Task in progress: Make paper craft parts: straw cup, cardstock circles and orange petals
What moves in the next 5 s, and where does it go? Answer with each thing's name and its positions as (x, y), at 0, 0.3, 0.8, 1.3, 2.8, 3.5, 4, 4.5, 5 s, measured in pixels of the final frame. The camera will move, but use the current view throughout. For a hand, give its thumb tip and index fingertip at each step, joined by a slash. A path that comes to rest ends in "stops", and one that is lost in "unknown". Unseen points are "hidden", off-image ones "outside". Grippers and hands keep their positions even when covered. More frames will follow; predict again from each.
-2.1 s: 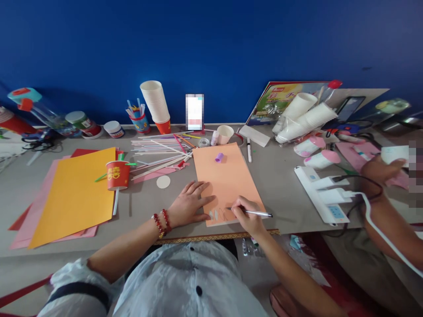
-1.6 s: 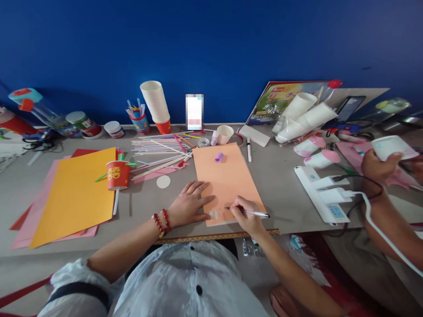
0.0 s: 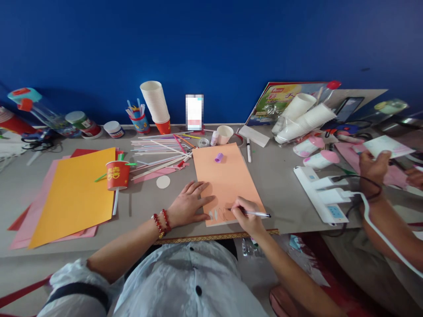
black and white pen: (250, 212) (251, 212) (251, 213) (251, 214) (254, 214) (240, 210) stops
right hand: (236, 207)/(239, 214) (236, 207)/(239, 214) (236, 208)/(240, 216) (236, 210)/(241, 217) (237, 211)/(242, 219) (223, 206)/(226, 210) stops

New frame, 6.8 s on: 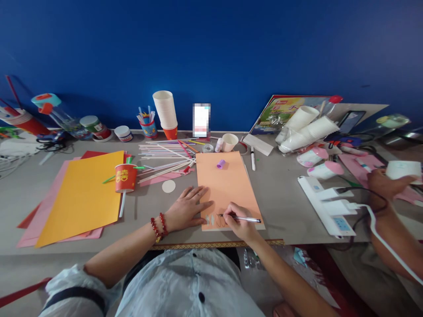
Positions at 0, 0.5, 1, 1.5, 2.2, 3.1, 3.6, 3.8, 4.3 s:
black and white pen: (241, 217) (247, 214) (246, 205) (212, 186) (212, 189) (223, 185) (245, 183) (245, 183) (243, 179)
small purple paper roll: (221, 164) (221, 164) (221, 164) (221, 164) (221, 164) (236, 171) (247, 186) (247, 186) (244, 181)
left hand: (207, 222)/(213, 203) (207, 222)/(213, 203) (207, 223)/(213, 203) (208, 224)/(213, 203) (211, 227)/(216, 206) (206, 211)/(210, 199) (205, 211)/(209, 198) (206, 210)/(211, 197) (204, 205)/(208, 195)
right hand: (226, 213)/(229, 220) (230, 208)/(230, 209) (234, 195)/(228, 191) (214, 178)/(203, 172) (209, 187)/(200, 180) (220, 181)/(209, 174) (238, 183)/(237, 171) (242, 182)/(237, 172) (245, 178)/(235, 169)

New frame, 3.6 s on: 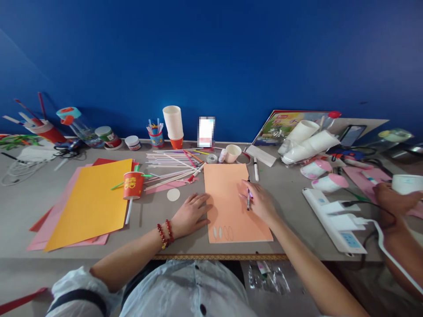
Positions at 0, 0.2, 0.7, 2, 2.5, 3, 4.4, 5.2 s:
black and white pen: (249, 194) (249, 194) (247, 190) (226, 194) (232, 191) (233, 191) (244, 195) (243, 192)
small purple paper roll: (251, 196) (251, 197) (248, 192) hidden (233, 191) (230, 188) (222, 146) hidden
white marker with red cap: (194, 174) (194, 174) (194, 174) (194, 166) (192, 172) (196, 185) (200, 183) (200, 183)
left hand: (209, 221)/(213, 208) (210, 220)/(215, 207) (208, 215)/(212, 204) (190, 170)/(190, 165) (194, 175)/(192, 172) (196, 188)/(198, 179) (222, 144)/(226, 142) (227, 147)/(231, 145)
right hand: (241, 194)/(241, 182) (246, 192)/(241, 182) (249, 189)/(239, 179) (229, 191)/(217, 185) (233, 191)/(225, 181) (232, 191)/(226, 180) (234, 195)/(236, 179) (234, 193)/(235, 178)

